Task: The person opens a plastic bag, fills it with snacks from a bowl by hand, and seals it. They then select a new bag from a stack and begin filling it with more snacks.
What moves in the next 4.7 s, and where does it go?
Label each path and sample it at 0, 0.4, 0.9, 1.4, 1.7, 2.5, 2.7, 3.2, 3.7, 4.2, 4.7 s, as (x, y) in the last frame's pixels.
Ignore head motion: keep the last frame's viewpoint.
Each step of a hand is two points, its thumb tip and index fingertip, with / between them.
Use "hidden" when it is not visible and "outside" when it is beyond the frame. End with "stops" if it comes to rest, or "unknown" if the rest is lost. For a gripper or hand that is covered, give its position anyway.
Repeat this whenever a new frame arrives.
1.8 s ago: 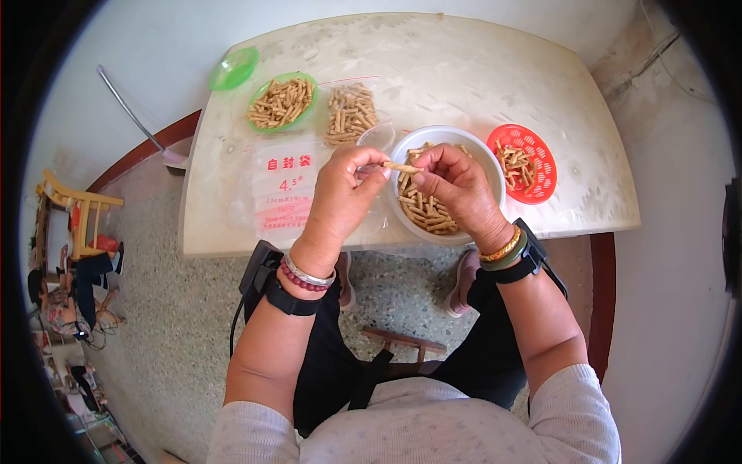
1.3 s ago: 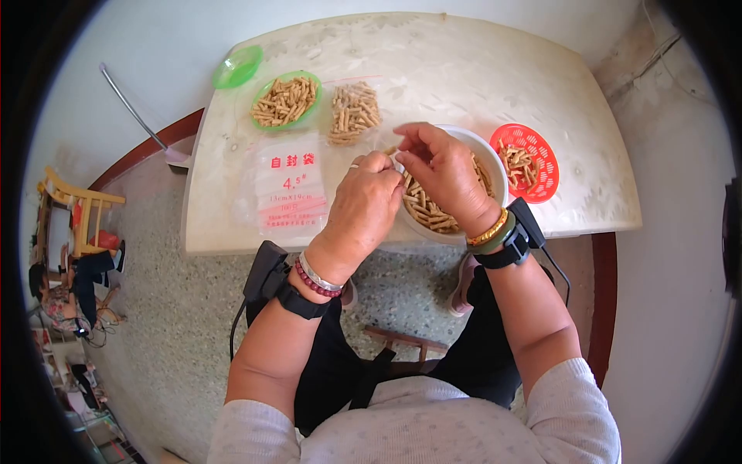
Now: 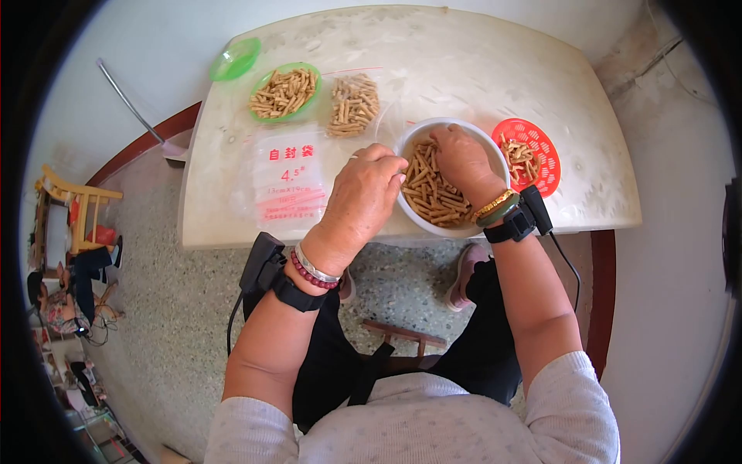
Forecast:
clear zip bag: (387, 139) (388, 133) (396, 137) (391, 128) (389, 128) (382, 136) (371, 115) (383, 120) (389, 127) (402, 132) (398, 128)
tan snack stick: hidden (436, 144) (427, 159) (418, 157) (414, 162) hidden hidden hidden hidden hidden hidden
left hand: (398, 176)/(403, 163) (399, 176)/(404, 164) (415, 176)/(412, 165) (405, 173)/(398, 163) (402, 175)/(392, 166) (392, 177)/(406, 169) (377, 164)/(390, 151) (388, 166)/(398, 155) (409, 166)/(402, 163) (410, 160)/(403, 165) (410, 167)/(400, 157)
right hand: (442, 146)/(436, 138) (438, 149)/(431, 143) (435, 155)/(425, 145) (432, 161)/(424, 151) (432, 161)/(424, 151) (399, 139)/(394, 128) (431, 116)/(424, 107) (426, 173)/(418, 171) (441, 159)/(438, 154) (439, 171)/(435, 160) (435, 174)/(433, 159)

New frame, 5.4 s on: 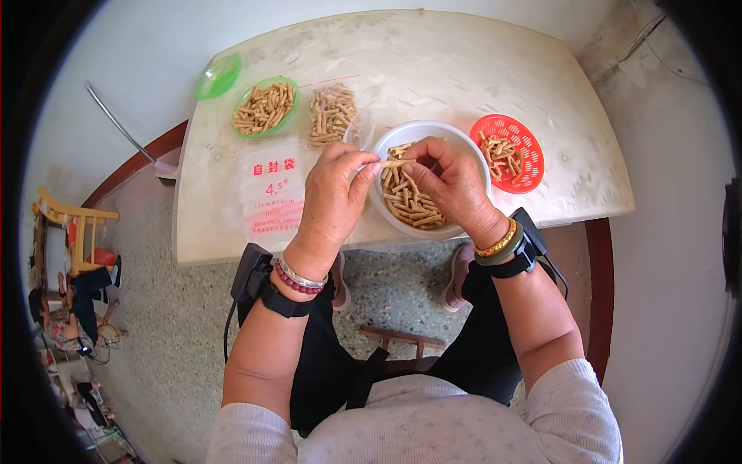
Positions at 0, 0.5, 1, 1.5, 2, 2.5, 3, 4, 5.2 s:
clear zip bag: (361, 133) (359, 122) (360, 125) (366, 135) (339, 129) (363, 132) (374, 140) (388, 143) (383, 140)
tan snack stick: (397, 162) (390, 156) (405, 147) hidden hidden hidden hidden hidden hidden
left hand: (375, 166)/(372, 158) (372, 164)/(369, 155) (373, 174)/(372, 161) (361, 179)/(377, 170) (325, 151)/(325, 142) (345, 160)/(346, 152) (364, 174)/(370, 163) (374, 173)/(383, 164) (371, 167)/(377, 160)
right hand: (404, 168)/(407, 164) (405, 169)/(407, 154) (409, 155)/(411, 148) (386, 150)/(374, 138) (372, 135)/(372, 129) (392, 136)/(386, 127) (435, 158)/(433, 155) (425, 211)/(421, 204) (424, 172)/(424, 178)

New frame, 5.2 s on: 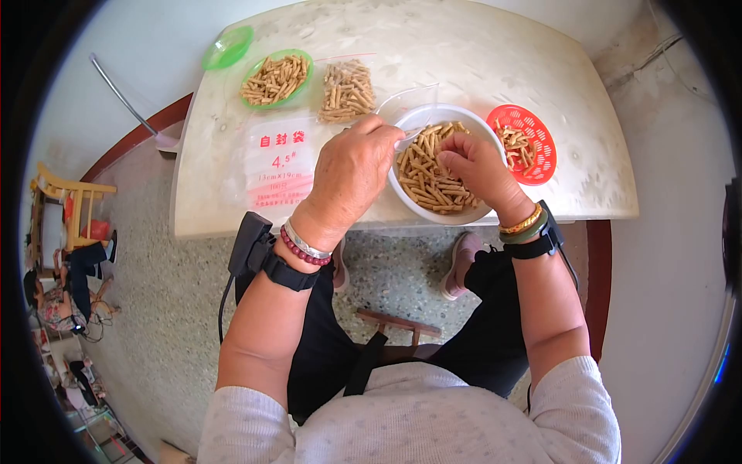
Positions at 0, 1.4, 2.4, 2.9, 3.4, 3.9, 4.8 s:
clear zip bag: (406, 116) (391, 110) (395, 118) (386, 115) (394, 111) stops
tan snack stick: hidden (438, 150) (513, 91) hidden hidden hidden hidden
left hand: (391, 142)/(397, 136) (369, 135)/(382, 126) (373, 143)/(387, 133) (366, 141)/(378, 131) (376, 138)/(385, 129) (379, 133)/(386, 126) (372, 131)/(382, 123)
right hand: (442, 154)/(440, 160) (442, 141)/(439, 144) (521, 108)/(521, 104) (552, 117)/(550, 118) (496, 123)/(495, 117) (462, 169)/(468, 169) (453, 150)/(453, 153)

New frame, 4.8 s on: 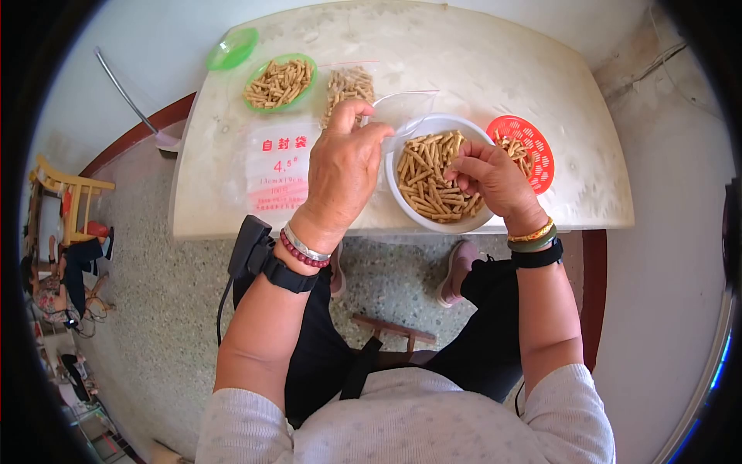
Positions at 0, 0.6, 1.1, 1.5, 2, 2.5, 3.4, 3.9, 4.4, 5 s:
clear zip bag: (402, 118) (410, 126) (407, 132) (403, 126) (398, 116) (392, 129) (387, 115) (402, 119) (399, 120) (415, 119)
tan snack stick: (449, 173) (457, 137) (453, 143) (442, 124) (406, 126) (395, 123) hidden hidden hidden hidden
left hand: (376, 140)/(386, 132) (379, 145)/(392, 136) (377, 141)/(390, 136) (376, 145)/(392, 139) (386, 143)/(389, 135) (382, 136)/(379, 126) (366, 136)/(376, 124) (379, 140)/(384, 133) (371, 139)/(386, 126) (402, 156)/(415, 137)
right hand: (454, 160)/(454, 163) (469, 142)/(464, 130) (472, 125)/(464, 141) (464, 125)/(453, 130) (422, 121)/(424, 122) (414, 118)/(412, 121) (459, 126)/(455, 123) (445, 181)/(447, 180) (438, 178)/(445, 176) (425, 167)/(431, 167)

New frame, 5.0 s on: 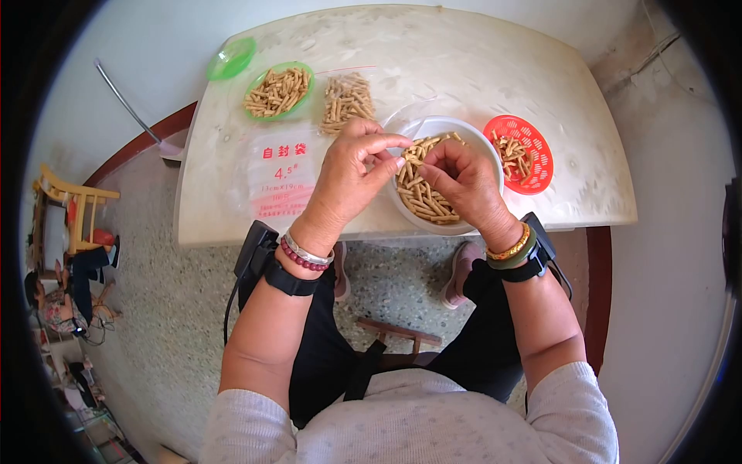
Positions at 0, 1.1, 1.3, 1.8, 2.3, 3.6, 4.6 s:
clear zip bag: (407, 123) (402, 119) (400, 119) (391, 121) (388, 120) (397, 129) (375, 117)
tan snack stick: (414, 161) (409, 149) (410, 148) (473, 119) hidden hidden hidden
left hand: (396, 160)/(408, 140) (386, 148)/(392, 136) (378, 145)/(384, 126) (366, 143)/(369, 134) (368, 139)/(366, 134) (373, 150)/(383, 145) (357, 136)/(365, 129)
right hand: (420, 169)/(426, 170) (425, 156)/(422, 161) (426, 155)/(424, 160) (488, 128)/(487, 126) (515, 142)/(518, 138) (461, 130)/(454, 133) (456, 144)/(454, 139)

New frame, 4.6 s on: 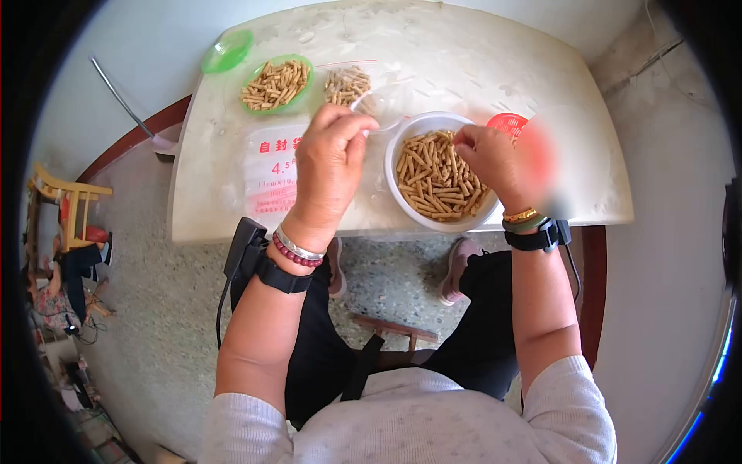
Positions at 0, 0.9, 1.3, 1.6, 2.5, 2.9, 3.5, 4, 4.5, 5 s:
clear zip bag: (381, 111) (396, 123) (397, 121) (400, 123) (395, 132) (391, 125) (380, 109) (395, 120) (399, 124) (404, 136)
tan snack stick: hidden (435, 150) (416, 148) (406, 158) (415, 122) hidden hidden hidden hidden hidden
left hand: (362, 131)/(371, 124) (373, 147)/(384, 136) (388, 146)/(397, 124) (394, 151)/(396, 140) (380, 150)/(387, 145) (371, 146)/(384, 137) (365, 142)/(377, 112) (373, 142)/(382, 131) (375, 142)/(383, 136) (379, 153)/(391, 148)
right hand: (460, 141)/(458, 136) (438, 141)/(432, 156) (422, 155)/(413, 154) (411, 168)/(406, 158) (435, 127)/(439, 124) (417, 111)/(412, 102) (449, 159)/(445, 156) (440, 161)/(438, 156) (459, 148)/(451, 146) (464, 156)/(453, 142)

